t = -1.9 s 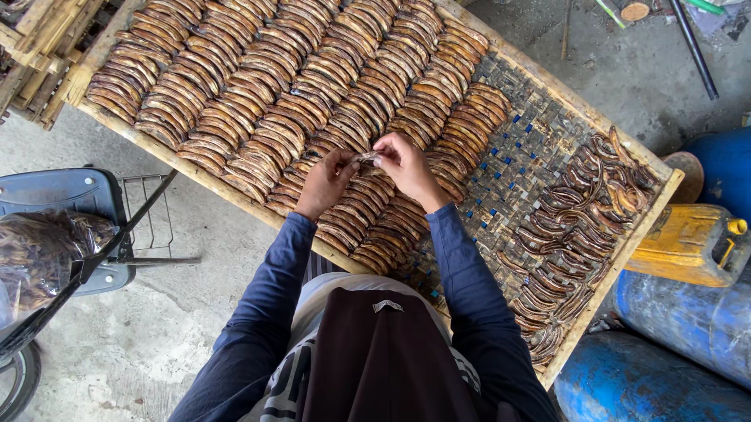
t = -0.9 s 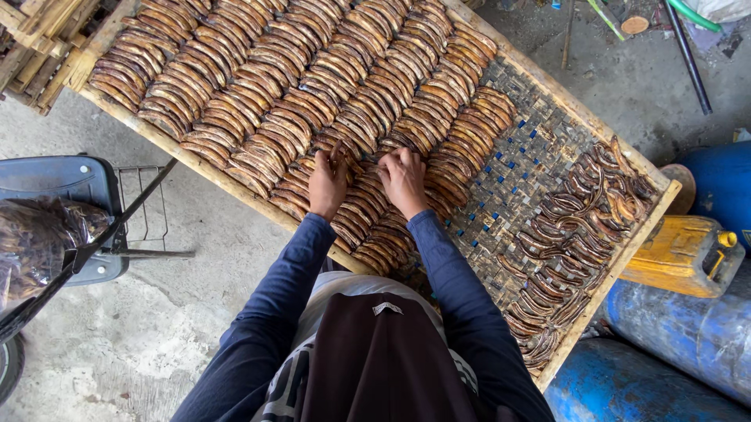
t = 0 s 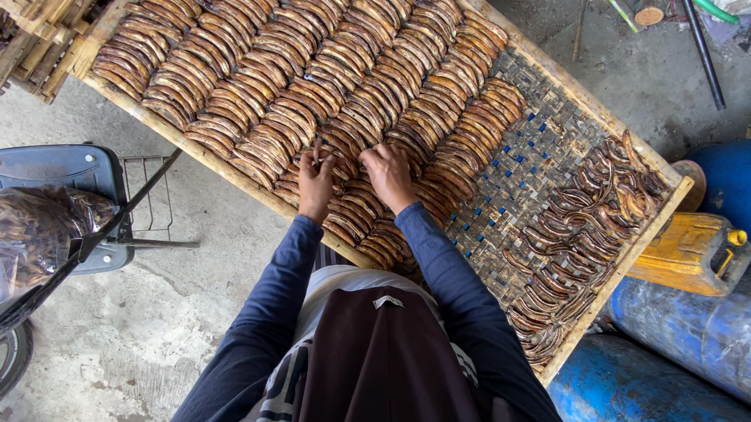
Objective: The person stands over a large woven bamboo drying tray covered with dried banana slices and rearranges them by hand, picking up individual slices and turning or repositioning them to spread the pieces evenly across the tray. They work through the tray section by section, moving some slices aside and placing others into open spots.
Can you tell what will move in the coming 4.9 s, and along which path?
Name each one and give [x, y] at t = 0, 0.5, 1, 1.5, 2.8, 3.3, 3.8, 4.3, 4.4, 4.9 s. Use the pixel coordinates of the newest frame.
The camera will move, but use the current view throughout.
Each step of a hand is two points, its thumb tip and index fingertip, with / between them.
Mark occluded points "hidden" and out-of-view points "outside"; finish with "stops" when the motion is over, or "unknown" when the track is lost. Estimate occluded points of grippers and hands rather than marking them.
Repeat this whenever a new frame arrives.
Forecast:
thin dried banana slice: [317, 152] [287, 174] [309, 173] [354, 195] [383, 228] [385, 236] [388, 235] [393, 220] [390, 214] [414, 156]
pale dried banana slice: hidden [300, 174] [322, 178] [366, 204] [382, 244] [392, 250] [397, 249] [390, 239] [402, 231] [441, 183]
short dried banana slice: hidden [404, 210] [430, 244] [398, 272] [391, 269] [391, 272] hidden hidden hidden hidden
left hand: [329, 158]/[324, 151] [295, 180]/[294, 181] [314, 179]/[313, 185] [354, 204]/[354, 205] [379, 238]/[383, 237] [380, 246]/[387, 244] [383, 235]/[393, 238] [385, 228]/[393, 228] [384, 228]/[390, 221] [417, 169]/[415, 165]
right hand: [364, 159]/[361, 152] [401, 211]/[403, 206] [445, 246]/[443, 244] [407, 279]/[410, 273] [400, 274]/[406, 271] [407, 284]/[407, 281] [411, 282]/[418, 275] [406, 245]/[407, 233] [415, 240]/[417, 228] [455, 197]/[457, 191]

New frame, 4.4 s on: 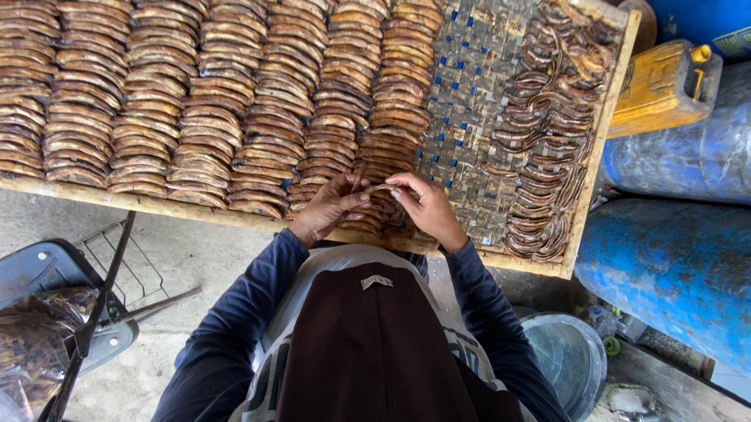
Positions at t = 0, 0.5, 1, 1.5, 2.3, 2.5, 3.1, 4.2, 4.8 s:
thin dried banana slice: [358, 178] [360, 104] hidden hidden outside outside [415, 0] outside outside
pale dried banana slice: [375, 189] [394, 122] outside [410, 2] outside stops
bunch of dried banana slices: hidden hidden hidden hidden hidden hidden [562, 87] [561, 68] [520, 80]
left hand: [360, 195]/[363, 186] [367, 123]/[364, 119] [375, 5]/outside [375, 24]/[367, 10] [377, 0]/outside [377, 5]/[382, 3] [364, 17]/[363, 15] [315, 155]/[312, 150] [424, 145]/[422, 127]
right hand: [394, 192]/[390, 180] [416, 134]/[415, 127] [415, 11]/[418, 5] [419, 24]/[419, 19] [410, 12]/[410, 2] [414, 22]/[414, 13] [418, 33]/[418, 26] [537, 91]/[557, 74] [497, 102]/[512, 81]

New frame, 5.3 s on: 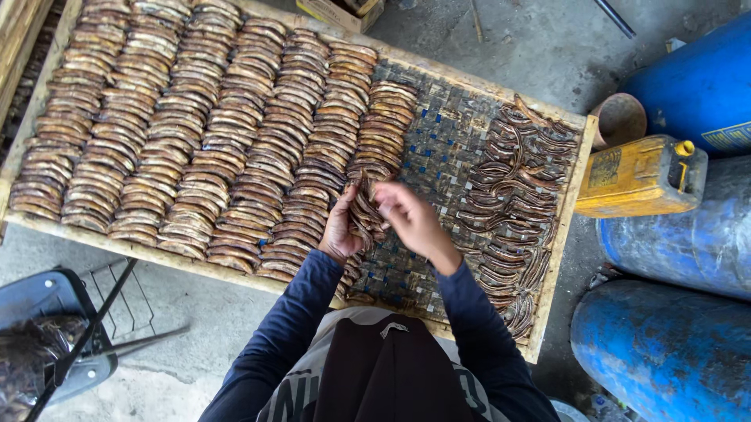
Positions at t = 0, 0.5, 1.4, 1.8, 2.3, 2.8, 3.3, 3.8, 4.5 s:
bunch of dried banana slices: [365, 213] [360, 216] [321, 225] [327, 224] [332, 196] [336, 197] [326, 217] [331, 218] [337, 219]
golden dried banana slice: hidden [382, 183] [397, 87] [397, 88] [397, 84] [397, 84] [397, 84] [397, 84] hidden
dark dried banana slice: hidden hidden hidden hidden hidden [347, 190] [391, 79] [405, 86] [400, 83]
left hand: [350, 185]/[376, 186] [349, 192]/[367, 192] [313, 217]/[325, 214] [315, 213]/[332, 208] [311, 183]/[344, 173] [329, 188]/[347, 184] [323, 210]/[335, 208] [327, 213]/[341, 211] [330, 211]/[348, 205]
right hand: [378, 206]/[373, 184] [402, 179]/[397, 172] [416, 82]/[412, 80] [414, 84]/[410, 80] [387, 117]/[385, 100] [350, 173]/[351, 168] [403, 66]/[406, 59] [425, 80]/[425, 76] [400, 95]/[389, 79]

